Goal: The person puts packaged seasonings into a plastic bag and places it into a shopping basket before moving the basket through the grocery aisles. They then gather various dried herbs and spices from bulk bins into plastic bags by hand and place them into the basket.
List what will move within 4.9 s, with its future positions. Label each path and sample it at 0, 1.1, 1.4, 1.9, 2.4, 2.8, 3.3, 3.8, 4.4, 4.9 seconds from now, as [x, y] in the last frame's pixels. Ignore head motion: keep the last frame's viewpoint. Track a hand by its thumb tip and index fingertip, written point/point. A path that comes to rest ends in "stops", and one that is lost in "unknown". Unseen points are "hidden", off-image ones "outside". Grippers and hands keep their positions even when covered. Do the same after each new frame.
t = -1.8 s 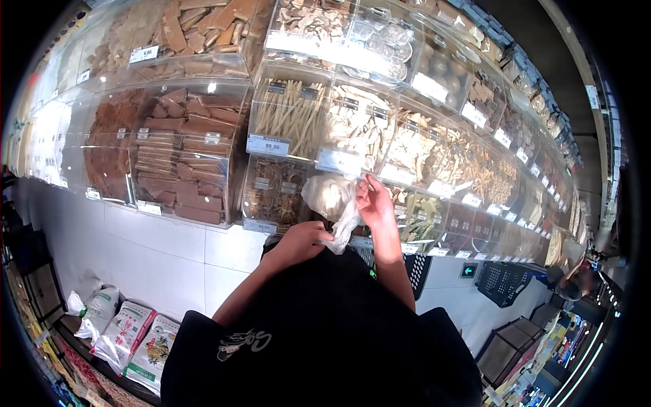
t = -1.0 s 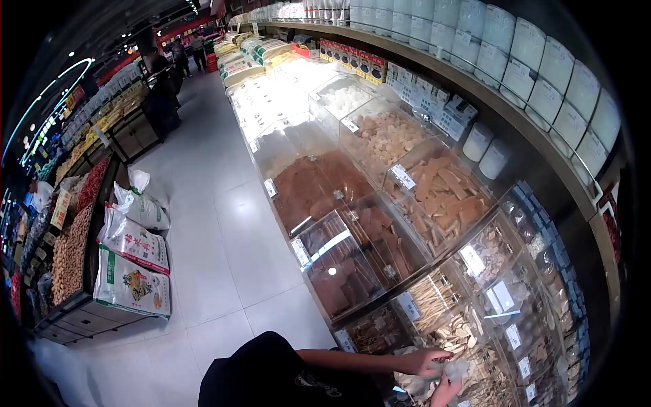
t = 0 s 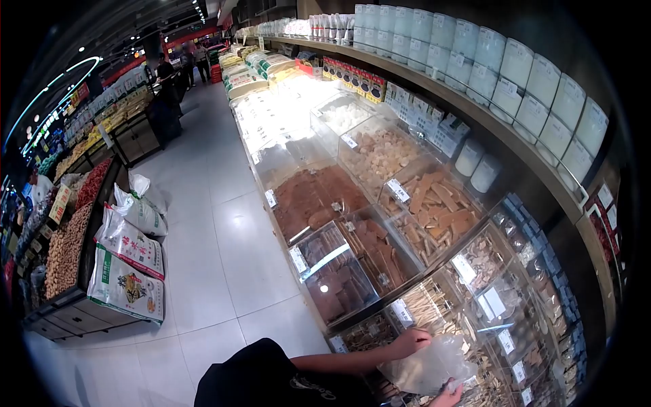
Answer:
clear plastic bag: [427, 366] [426, 368] [423, 364] [424, 364] [422, 364] [420, 362] [420, 361] [440, 359] [441, 359] [427, 358]
handful of pale dried root slices: [409, 373] [405, 372] [405, 370] [404, 368] [402, 367] [405, 369] [403, 368] [416, 385] [400, 380] [391, 384]
left hand: [429, 346]/[429, 345] [421, 347]/[424, 343] [425, 331]/[426, 330] [424, 331]/[427, 328] [428, 331]/[430, 331] [428, 326]/[429, 327] [434, 333]/[442, 331] [407, 347]/[417, 343] [403, 353]/[413, 369] [401, 357]/[412, 372]
right hand: [448, 379]/[454, 379] [454, 384]/[466, 381] [443, 393]/[457, 381] [445, 393]/[456, 382] [447, 390]/[454, 381] [445, 383]/[449, 378] [439, 373]/[441, 370] [463, 380]/[476, 372] [481, 376]/[500, 364] [473, 370]/[488, 360]

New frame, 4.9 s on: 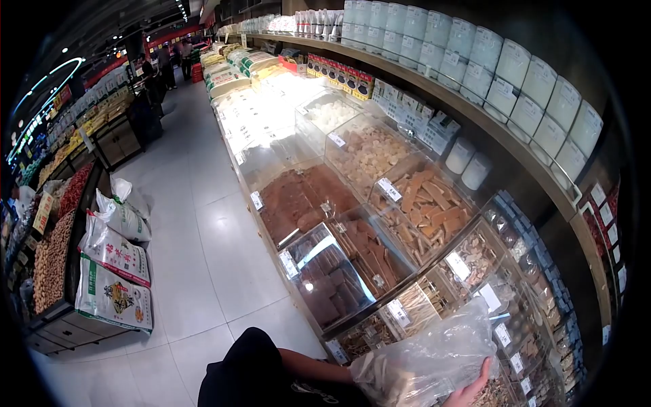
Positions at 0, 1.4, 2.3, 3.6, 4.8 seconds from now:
clear plastic bag: [429, 358] [439, 345] [451, 341] [461, 335] [476, 355]
handful of pale dried root slices: [395, 386] [409, 367] [425, 357] [438, 349] [445, 345]
left hand: [402, 359]/[415, 373] [415, 358]/[429, 369] [429, 356]/[436, 362] [434, 336]/[445, 353] [443, 327]/[453, 343]
right hand: [476, 367]/[489, 356] [423, 380]/[450, 367] [438, 367]/[448, 359] [487, 348]/[489, 342] [515, 365]/[517, 360]

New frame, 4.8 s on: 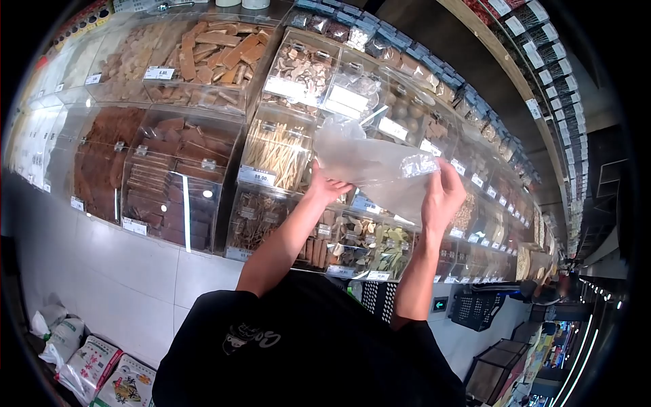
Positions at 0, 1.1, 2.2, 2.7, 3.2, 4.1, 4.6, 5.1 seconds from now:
clear plastic bag: [374, 169] [437, 177] [424, 234] [418, 236] [415, 241] stops
left hand: [316, 158]/[341, 165] [326, 173]/[336, 172] [335, 169]/[335, 165] [343, 175]/[344, 169] [350, 190]/[353, 180] [332, 209]/[346, 193] [324, 199]/[336, 186] [316, 196]/[318, 191]
right hand: [436, 166]/[435, 158] [512, 196]/[510, 192] [467, 233]/[459, 224] [461, 235]/[453, 226] [459, 234]/[451, 226] [460, 236]/[452, 227] [460, 239]/[453, 230] [459, 241]/[452, 232]

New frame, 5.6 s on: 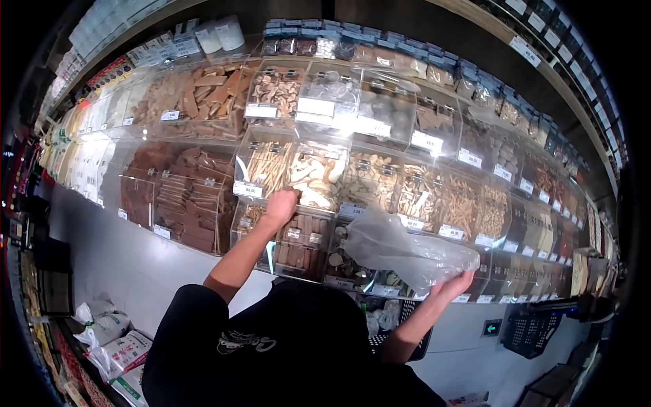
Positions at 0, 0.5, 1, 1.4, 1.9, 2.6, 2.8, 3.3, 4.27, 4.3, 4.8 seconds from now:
clear plastic bag: [409, 249] [412, 257] [410, 259] [400, 248] [395, 248] [393, 246] [390, 247] [388, 245] [386, 244] [385, 245] [390, 248]
left hand: [295, 199]/[296, 197] [294, 188]/[296, 186] [288, 198]/[294, 193] [291, 197]/[293, 194] [304, 189]/[302, 188] [300, 196]/[300, 193] [303, 201]/[302, 194] [322, 203]/[317, 179] stops
right hand: [469, 261]/[470, 250] [471, 271]/[472, 260] [466, 271]/[467, 260] [461, 258]/[462, 247] [459, 251]/[453, 240] [454, 245]/[448, 234] [455, 246]/[448, 236] [453, 247]/[446, 236] [454, 251]/[448, 239] [454, 250]/[448, 238] [451, 252]/[452, 242]

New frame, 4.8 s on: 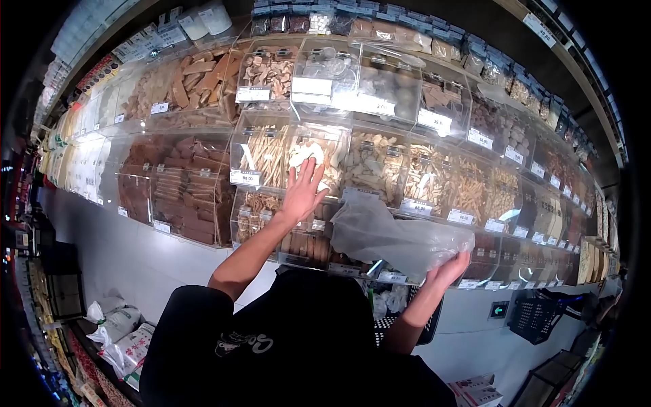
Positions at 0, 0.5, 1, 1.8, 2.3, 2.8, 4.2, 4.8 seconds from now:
clear plastic bag: [397, 237] [401, 239] [398, 241] [339, 269] [252, 252] [251, 242] [327, 197] [327, 184]
clear acrylic bin lid with price label: [321, 101] [322, 103] [315, 162] [303, 160] stops
left hand: [327, 190]/[322, 164] [308, 149]/[295, 131] [250, 174]/[257, 170] [338, 276]/[348, 258] [249, 259]/[252, 250] [248, 247]/[251, 238] [291, 243]/[295, 238] [276, 246]/[278, 239]
right hand: [462, 243]/[462, 231] [463, 247]/[463, 235] [460, 252]/[461, 242] [356, 260]/[352, 236] [325, 209]/[327, 191] [319, 202]/[327, 182] [329, 185]/[334, 169] [313, 191]/[333, 174]

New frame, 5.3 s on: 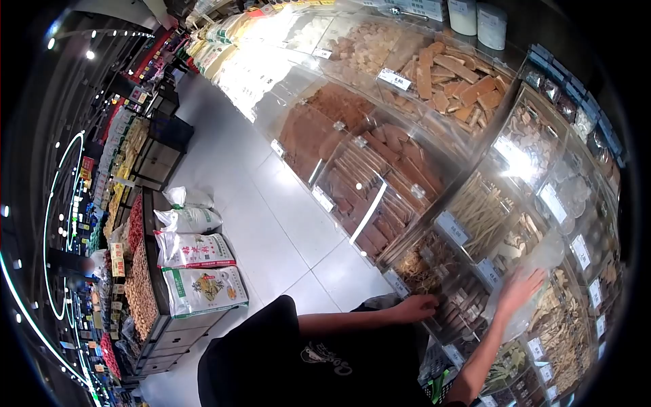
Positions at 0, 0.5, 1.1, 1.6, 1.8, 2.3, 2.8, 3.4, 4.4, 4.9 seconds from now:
clear plastic bag: [527, 280] [532, 286] [517, 300] [514, 302] [515, 301] [525, 294] [528, 290] [499, 265] [471, 366] outside
left hand: [433, 314]/[436, 306] [433, 311]/[436, 305] [386, 300]/[394, 301] [327, 295]/[320, 293] [338, 300]/[325, 284] [347, 284]/[332, 293] [353, 292]/[344, 294] [395, 270]/[388, 270] [505, 314]/[505, 310] [455, 404]/[457, 402]
right hand: [518, 270]/[539, 269] [522, 283]/[541, 275] [509, 289]/[525, 287] [504, 293]/[517, 292] [504, 294]/[518, 291] [509, 286]/[529, 281] [512, 282]/[534, 275] [483, 263]/[500, 247] [470, 361]/[482, 354] outside

